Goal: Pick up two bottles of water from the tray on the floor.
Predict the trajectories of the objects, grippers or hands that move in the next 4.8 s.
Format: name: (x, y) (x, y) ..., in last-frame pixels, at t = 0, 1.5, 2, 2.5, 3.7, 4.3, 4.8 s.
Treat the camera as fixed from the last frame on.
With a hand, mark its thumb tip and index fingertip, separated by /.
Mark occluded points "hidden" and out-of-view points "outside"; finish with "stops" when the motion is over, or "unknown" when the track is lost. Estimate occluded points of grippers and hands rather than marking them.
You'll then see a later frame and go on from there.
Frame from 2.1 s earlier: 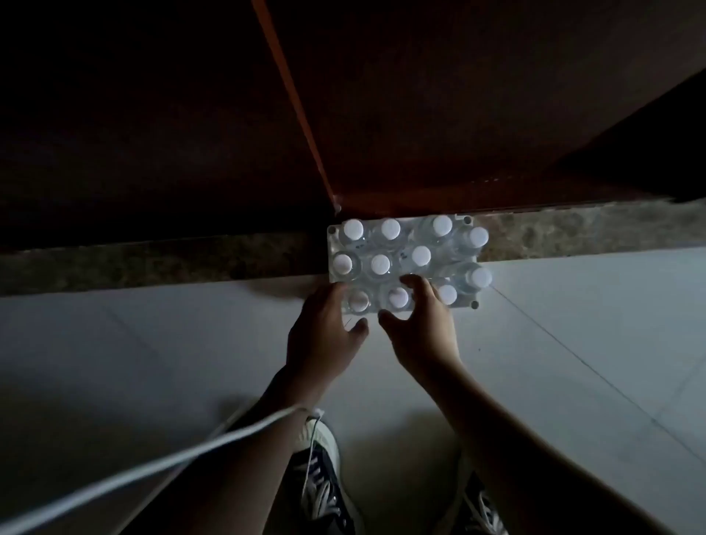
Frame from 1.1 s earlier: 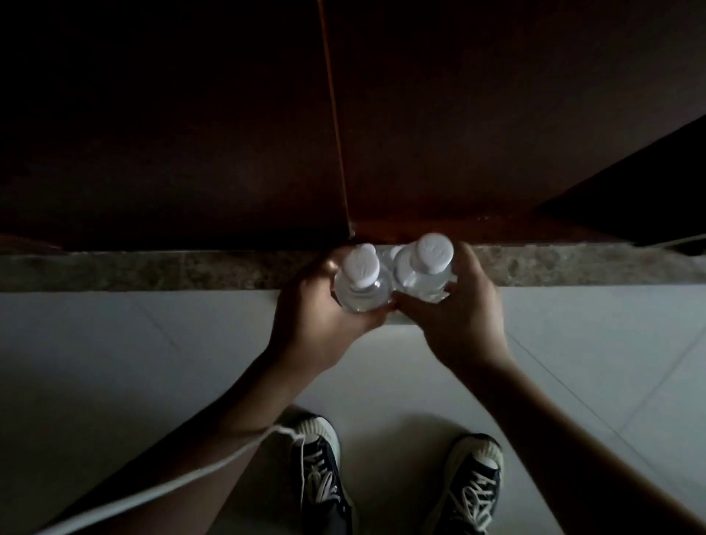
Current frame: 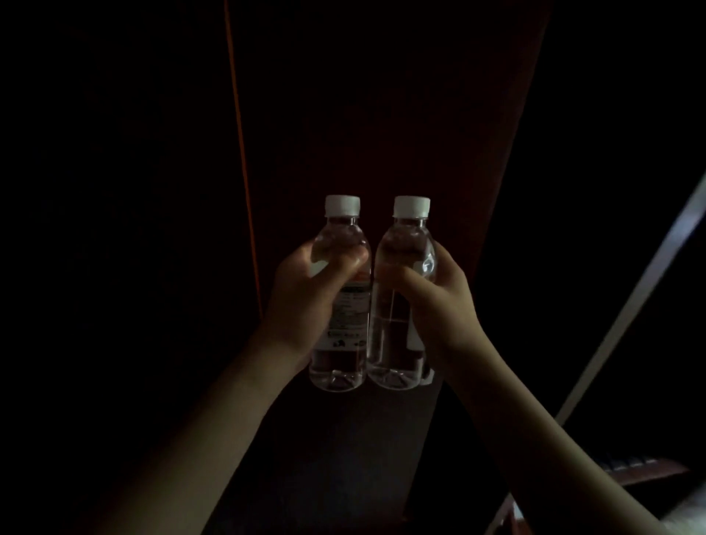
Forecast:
clear water bottle with white cap: (340, 298) hidden outside outside outside outside outside
clear water bottle with white cap: (403, 296) hidden hidden outside outside outside outside

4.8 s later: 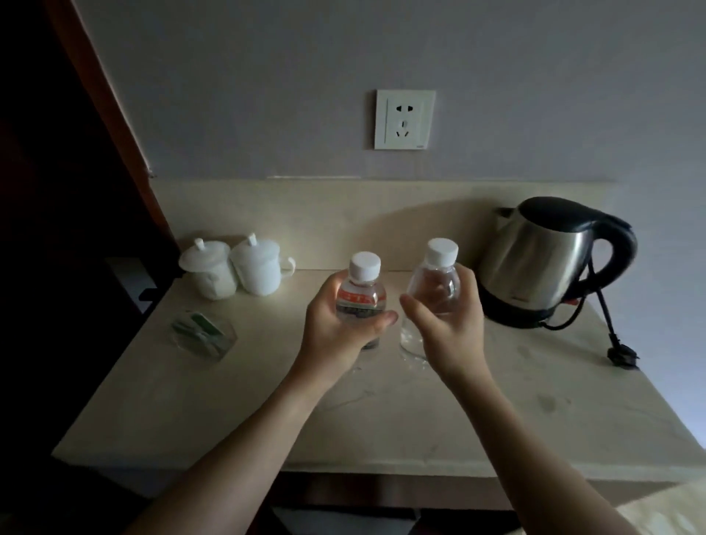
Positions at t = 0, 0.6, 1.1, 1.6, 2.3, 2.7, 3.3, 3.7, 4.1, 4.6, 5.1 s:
clear water bottle with white cap: (360, 306) (363, 321) (361, 316) (359, 313) (367, 313) (373, 274) (373, 242) (374, 237) (375, 238) (359, 242) hidden
clear water bottle with white cap: (430, 301) (430, 321) (426, 317) (427, 316) (427, 314) (421, 275) (407, 245) (406, 236) (407, 237) (389, 241) hidden
left hand: (393, 315)/(369, 287) (390, 350)/(361, 313) (371, 367)/(357, 332) (374, 358)/(362, 328) (379, 361)/(363, 333) (375, 319)/(369, 291) (378, 282)/(368, 261) (377, 278)/(365, 258) (378, 282)/(358, 263) (181, 301)/(174, 293) unknown
right hand: (403, 297)/(430, 270) (400, 349)/(422, 323) (398, 356)/(428, 332) (403, 362)/(421, 336) (405, 359)/(422, 324) (398, 313)/(423, 287) (393, 283)/(412, 274) (393, 275)/(413, 265) (390, 281)/(418, 263) (199, 307)/(203, 296) outside

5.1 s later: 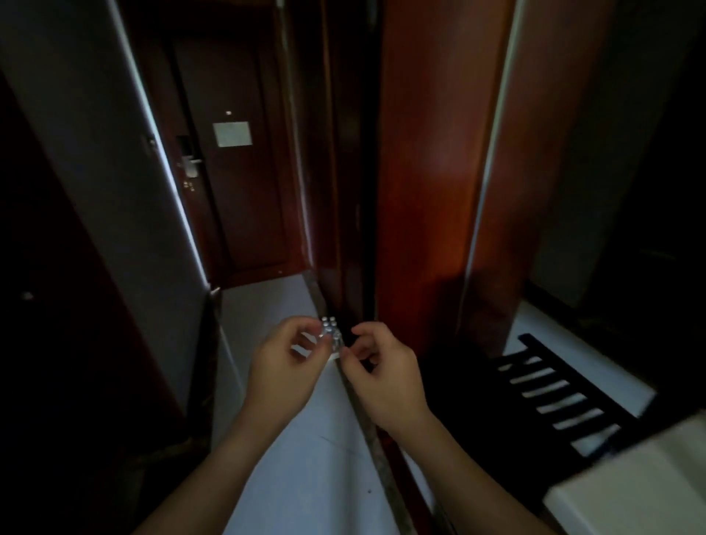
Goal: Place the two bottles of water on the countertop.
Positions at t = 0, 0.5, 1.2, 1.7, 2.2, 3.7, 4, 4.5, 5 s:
clear water bottle with white cap: hidden hidden hidden hidden hidden (320, 342) (320, 335) (321, 260) (310, 173)
clear water bottle with white cap: hidden hidden hidden hidden hidden (325, 344) (324, 340) (328, 265) (321, 179)
left hand: (327, 339)/(326, 330) (268, 297)/(263, 289) (247, 218)/(242, 215) (259, 195)/(258, 190) (282, 198)/(282, 196) (320, 344)/(323, 340) (320, 337)/(323, 334) (322, 264)/(324, 260) (313, 173)/(315, 169)
right hand: (341, 352)/(348, 331) (290, 302)/(293, 293) (258, 221)/(260, 213) (266, 193)/(269, 191) (286, 199)/(290, 199) (319, 343)/(329, 341) (318, 338)/(327, 338) (323, 265)/(330, 264) (318, 177)/(323, 175)

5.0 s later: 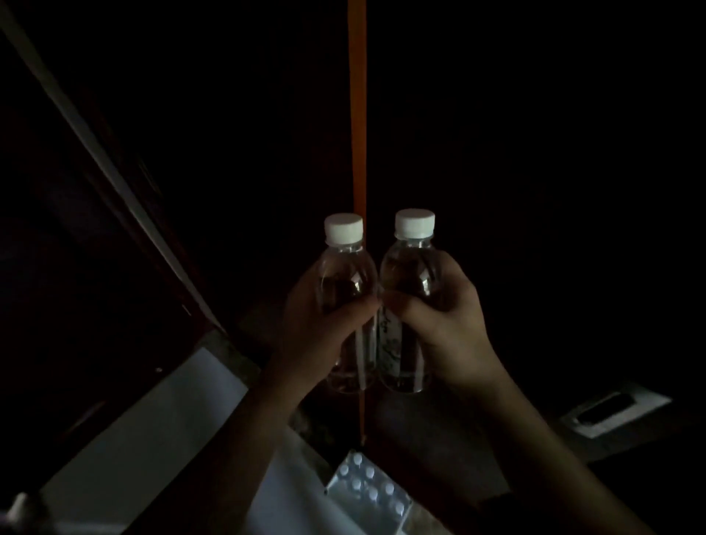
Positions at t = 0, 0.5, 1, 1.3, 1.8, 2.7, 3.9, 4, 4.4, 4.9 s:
clear water bottle with white cap: (347, 306) (362, 107) outside hidden hidden hidden hidden hidden hidden hidden
clear water bottle with white cap: (409, 302) (558, 25) hidden hidden hidden hidden hidden hidden hidden hidden
left hand: (376, 303)/(377, 273) (419, 31)/outside unknown
right hand: (388, 301)/(396, 269) (478, 41)/(500, 16) unknown

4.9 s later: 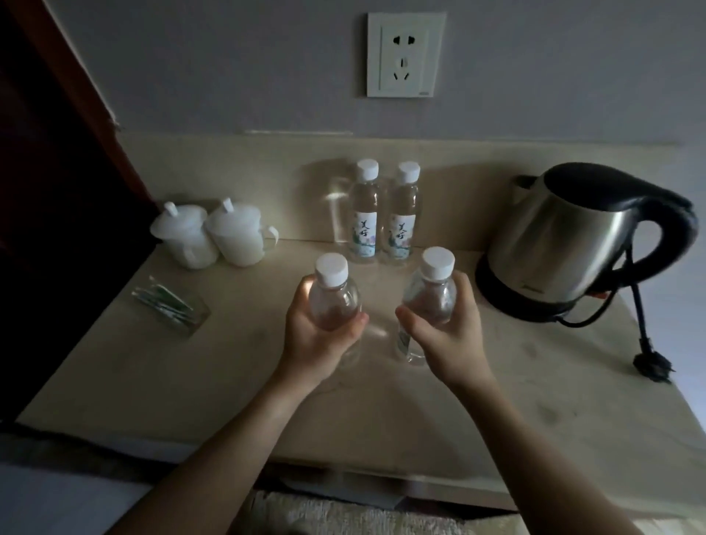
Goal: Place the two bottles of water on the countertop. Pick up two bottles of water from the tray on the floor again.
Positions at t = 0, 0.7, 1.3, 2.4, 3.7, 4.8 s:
clear water bottle with white cap: (334, 309) (329, 310) (318, 291) (329, 214) (329, 207) hidden
clear water bottle with white cap: (426, 307) (436, 306) (447, 293) (440, 212) (443, 212) hidden
left hand: (362, 312)/(337, 289) (349, 359)/(334, 324) (338, 337)/(323, 304) (331, 253)/(323, 229) (296, 292)/(289, 280) unknown
right hand: (399, 312)/(423, 284) (406, 345)/(435, 320) (421, 336)/(448, 312) (427, 253)/(439, 238) (386, 286)/(414, 264) unknown

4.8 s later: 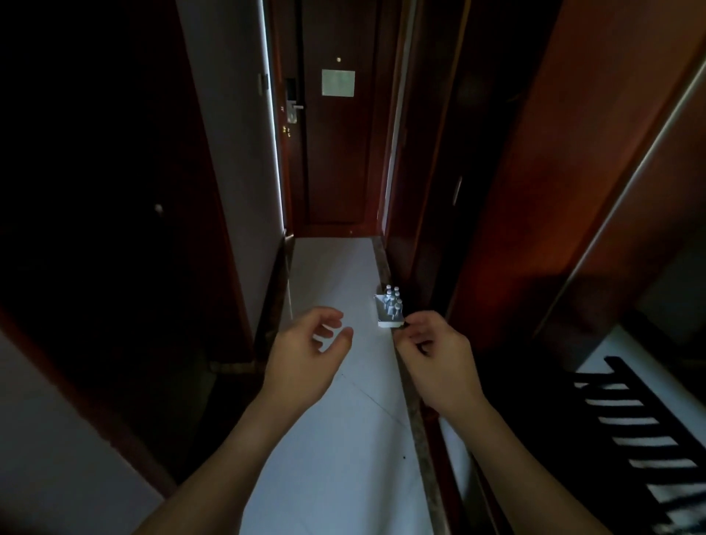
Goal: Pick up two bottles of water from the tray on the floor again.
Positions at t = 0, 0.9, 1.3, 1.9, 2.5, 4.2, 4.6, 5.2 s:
clear water bottle with white cap: hidden hidden hidden hidden (398, 198) (396, 283) (417, 217) hidden
clear water bottle with white cap: hidden hidden hidden (395, 304) (395, 304) (401, 294) (425, 228) (436, 128)
left hand: (347, 331)/(343, 317) (334, 183)/(330, 174) (329, 165)/(326, 158) (369, 160)/(369, 153) (395, 197)/(396, 197) (395, 285)/(397, 283) (417, 217)/(420, 218) unknown
right hand: (395, 334)/(403, 321) (355, 183)/(359, 180) (350, 164)/(353, 164) (385, 163)/(387, 163) (411, 201)/(414, 200) (395, 287)/(403, 291) (417, 223)/(424, 223) (432, 122)/(442, 121)

